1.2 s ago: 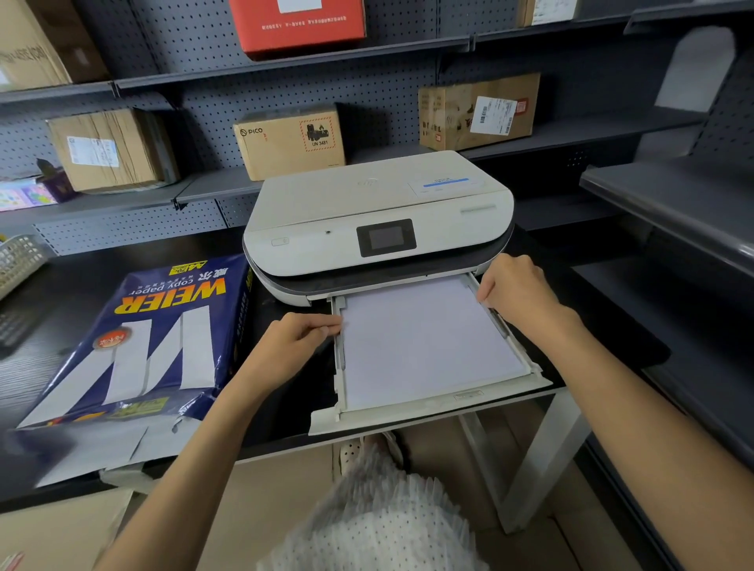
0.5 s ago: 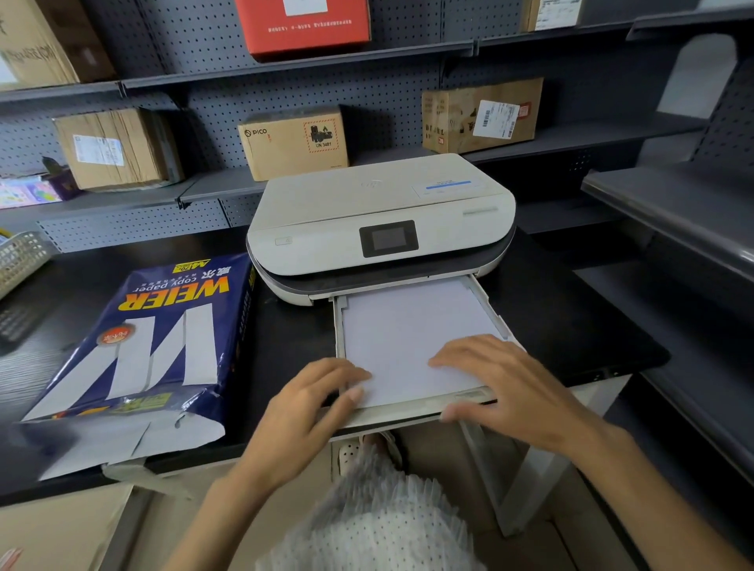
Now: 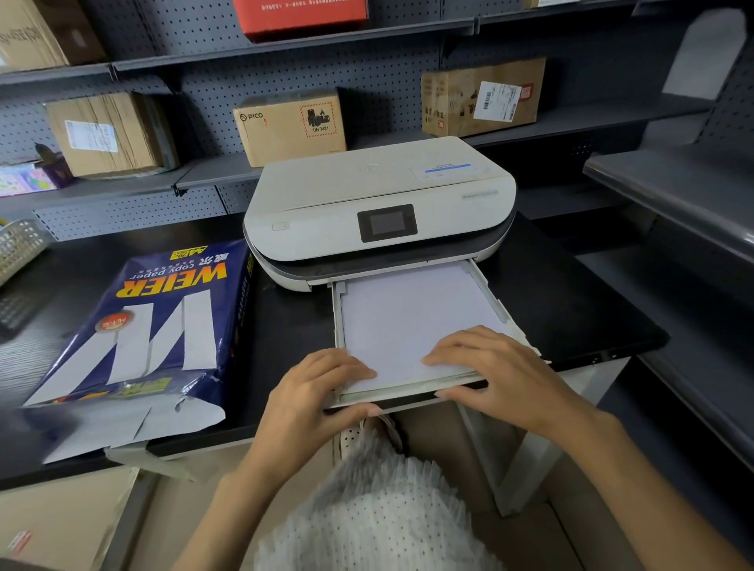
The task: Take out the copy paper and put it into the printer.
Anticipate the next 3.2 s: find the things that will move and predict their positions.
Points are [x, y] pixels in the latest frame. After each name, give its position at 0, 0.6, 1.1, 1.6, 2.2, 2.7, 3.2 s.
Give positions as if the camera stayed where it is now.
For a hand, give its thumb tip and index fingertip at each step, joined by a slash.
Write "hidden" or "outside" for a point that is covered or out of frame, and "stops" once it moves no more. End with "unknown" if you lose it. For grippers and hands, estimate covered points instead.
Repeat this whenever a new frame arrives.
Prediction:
white printer paper tray: [419, 334] [419, 321] [413, 305] [406, 292] [388, 284] [382, 277] [383, 275]
stack of white copy paper: [415, 323] [413, 314] [406, 298] [396, 288] [383, 282] hidden hidden
left hand: [381, 407]/[375, 375] [370, 379]/[369, 367] [368, 345]/[367, 336] [362, 320]/[366, 313] [352, 298]/[354, 287] [349, 283]/[348, 267] [351, 281]/[348, 265]
right hand: [439, 388]/[424, 360] [436, 361]/[428, 349] [427, 329]/[419, 323] [416, 307]/[410, 300] [409, 287]/[402, 279] [404, 277]/[399, 254] [403, 274]/[401, 253]

